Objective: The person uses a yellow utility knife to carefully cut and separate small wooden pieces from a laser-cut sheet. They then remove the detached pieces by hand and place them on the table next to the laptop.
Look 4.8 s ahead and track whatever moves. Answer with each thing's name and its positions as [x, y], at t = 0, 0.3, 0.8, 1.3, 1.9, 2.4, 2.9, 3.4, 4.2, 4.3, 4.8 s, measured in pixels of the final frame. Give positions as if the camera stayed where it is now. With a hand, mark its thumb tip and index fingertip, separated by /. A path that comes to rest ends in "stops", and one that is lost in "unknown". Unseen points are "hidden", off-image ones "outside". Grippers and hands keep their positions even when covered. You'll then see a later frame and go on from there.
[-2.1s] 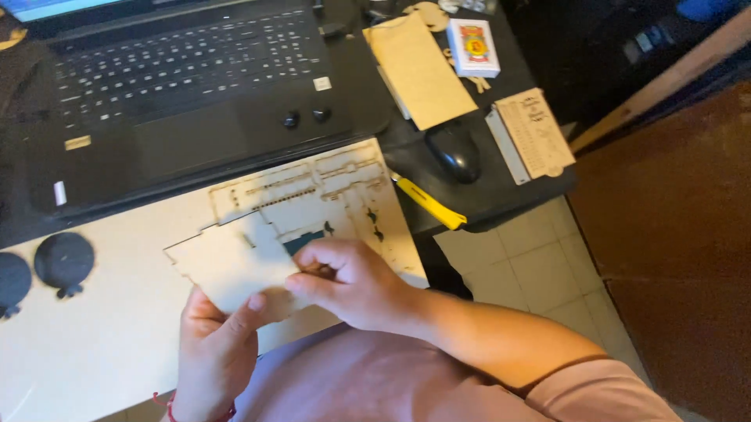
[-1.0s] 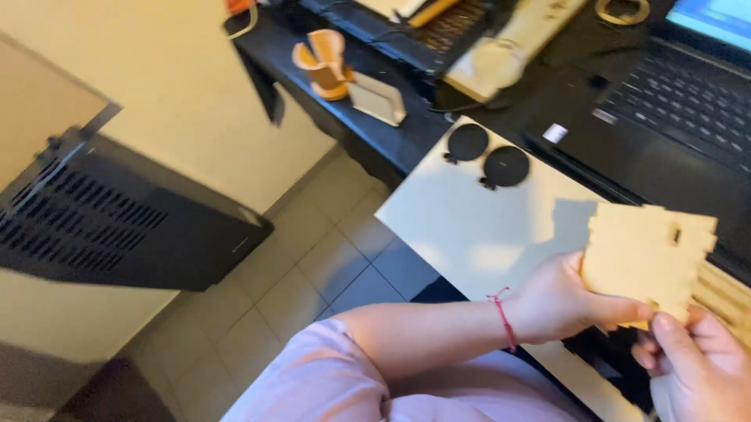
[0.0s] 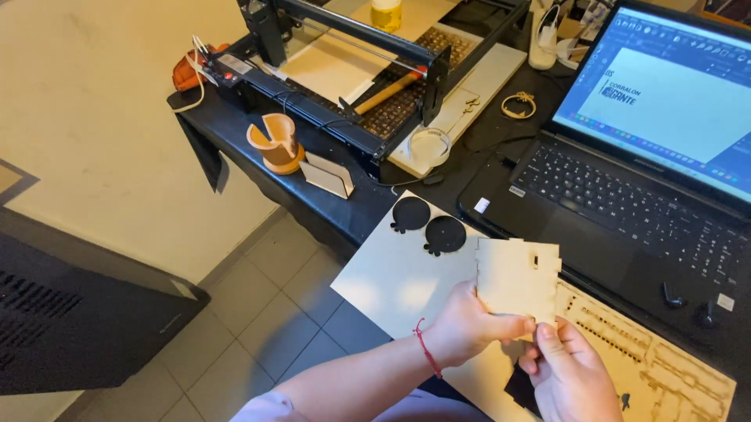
square wooden panel with two slots: [518, 281] [520, 281] [521, 254] [538, 278] [547, 285] [620, 304] [685, 358] [630, 323] [477, 261] stops
left hand: [533, 325]/[530, 309] [530, 326]/[525, 304] [500, 314]/[491, 273] [536, 323]/[543, 304] [543, 333]/[550, 328] [582, 332]/[603, 338] [658, 390]/[668, 393] [631, 361]/[634, 327] [486, 283]/[486, 281] [484, 282]/[484, 282] [486, 288]/[494, 284]
right hand: [544, 327]/[533, 323] [542, 331]/[544, 339] [542, 312]/[553, 314] [536, 335]/[530, 326] [536, 331]/[535, 327] [576, 341]/[579, 350] [629, 391]/[629, 398] [632, 378]/[619, 377] [562, 326]/[537, 313] [564, 325]/[541, 313] [515, 304]/[500, 291]

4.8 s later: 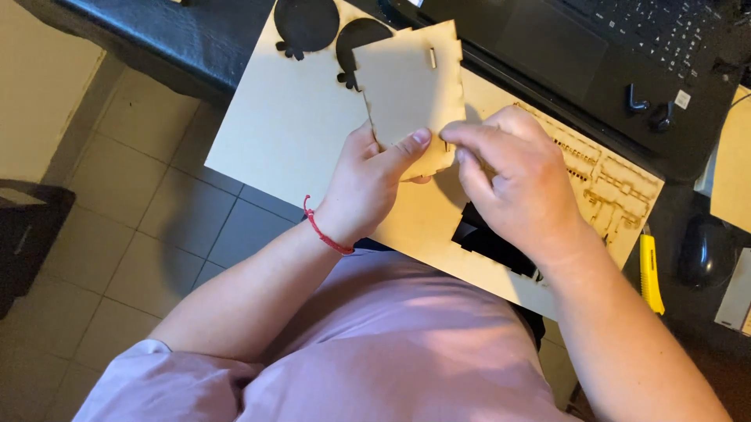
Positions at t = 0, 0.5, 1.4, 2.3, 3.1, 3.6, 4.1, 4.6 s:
square wooden panel with two slots: [408, 97] [418, 99] outside outside stops
tiny wooden clip piece: hidden hidden hidden hidden [658, 214] [668, 187] stops
left hand: [427, 133]/[436, 124] [432, 143]/[436, 134] [525, 232]/[574, 191] [502, 258]/[544, 225] [506, 314]/[544, 301] [538, 298]/[565, 295] [578, 273]/[610, 227] [576, 273]/[612, 228]
right hand: [464, 149]/[446, 135] [576, 176]/[589, 156] outside [737, 325]/[722, 312] [689, 252]/[697, 239] [609, 284]/[568, 261] [578, 271]/[562, 247] [578, 274]/[565, 253]

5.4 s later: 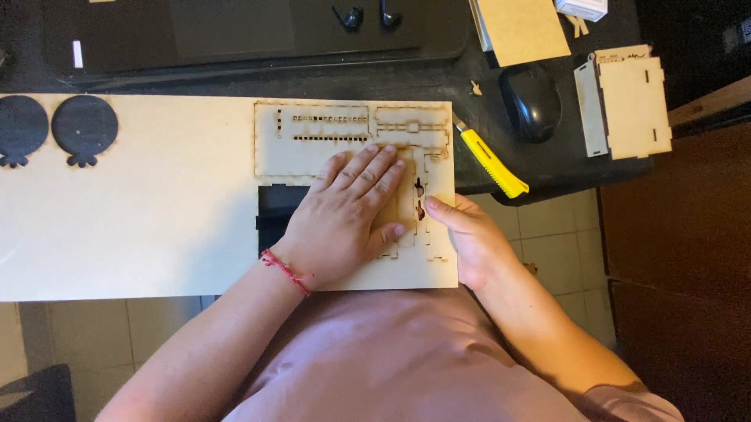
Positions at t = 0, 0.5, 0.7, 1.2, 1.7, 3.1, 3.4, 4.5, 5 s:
large laser-cut wooden sheet: [229, 195] [230, 193] [230, 194] [227, 201] [224, 196] [228, 204] [228, 207] [239, 183] [240, 183]
left hand: [404, 228]/[404, 163] [404, 223]/[401, 155] [392, 205]/[396, 149] [391, 213]/[390, 156] [394, 208]/[390, 155] [395, 224]/[390, 159] [395, 223]/[389, 156] [419, 249]/[429, 142] [419, 249]/[423, 131]
right hand: [426, 202]/[411, 191] [417, 190]/[414, 190] [423, 196]/[420, 194] [396, 208]/[392, 199] [413, 213]/[396, 190] [413, 228]/[396, 205] [415, 227]/[398, 203] [450, 234]/[447, 229] [455, 247]/[443, 231]

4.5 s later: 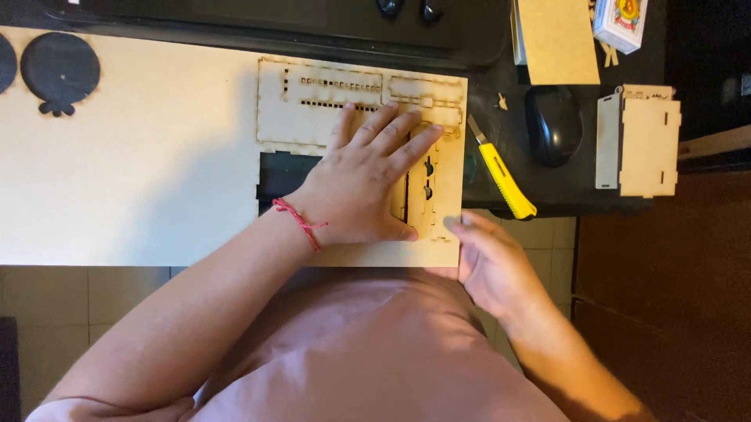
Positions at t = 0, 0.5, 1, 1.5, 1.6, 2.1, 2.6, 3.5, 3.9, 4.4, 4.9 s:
narrow wooden strip: [415, 185] [418, 183] [489, 234] [641, 147] [640, 150] [645, 146] stops
left hand: [418, 240]/[441, 129] [421, 241]/[440, 118] [477, 298]/[544, 222] [352, 286]/[374, 224] [320, 294]/[339, 230] [269, 280]/[273, 212] [271, 274]/[274, 211] [268, 250]/[289, 216] [269, 253]/[291, 215] [305, 266]/[312, 220] [330, 269]/[348, 255]
right hand: [451, 225]/[448, 221] [453, 238]/[440, 220] [489, 246]/[495, 261] [650, 152]/[645, 142] [653, 155]/[666, 136] [534, 147]/[565, 111] [538, 140]/[557, 102] [553, 168]/[548, 157] [498, 239]/[486, 238] [656, 212]/[654, 201] [453, 227]/[445, 219]

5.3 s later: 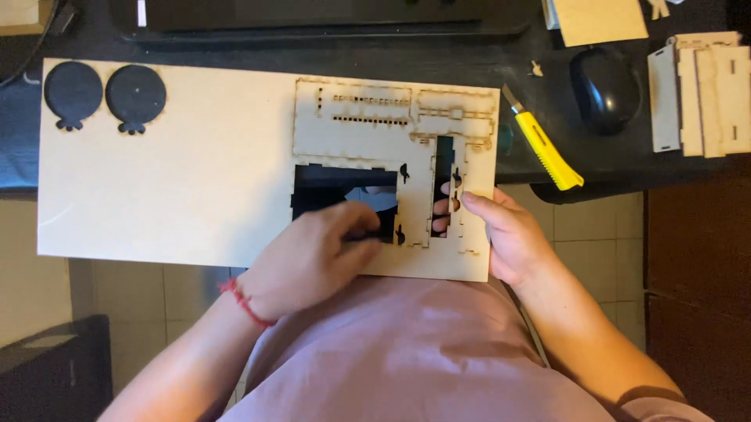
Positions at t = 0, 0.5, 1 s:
left hand: [376, 246]/[383, 222] [408, 191]/[414, 189] [416, 188]/[422, 199]

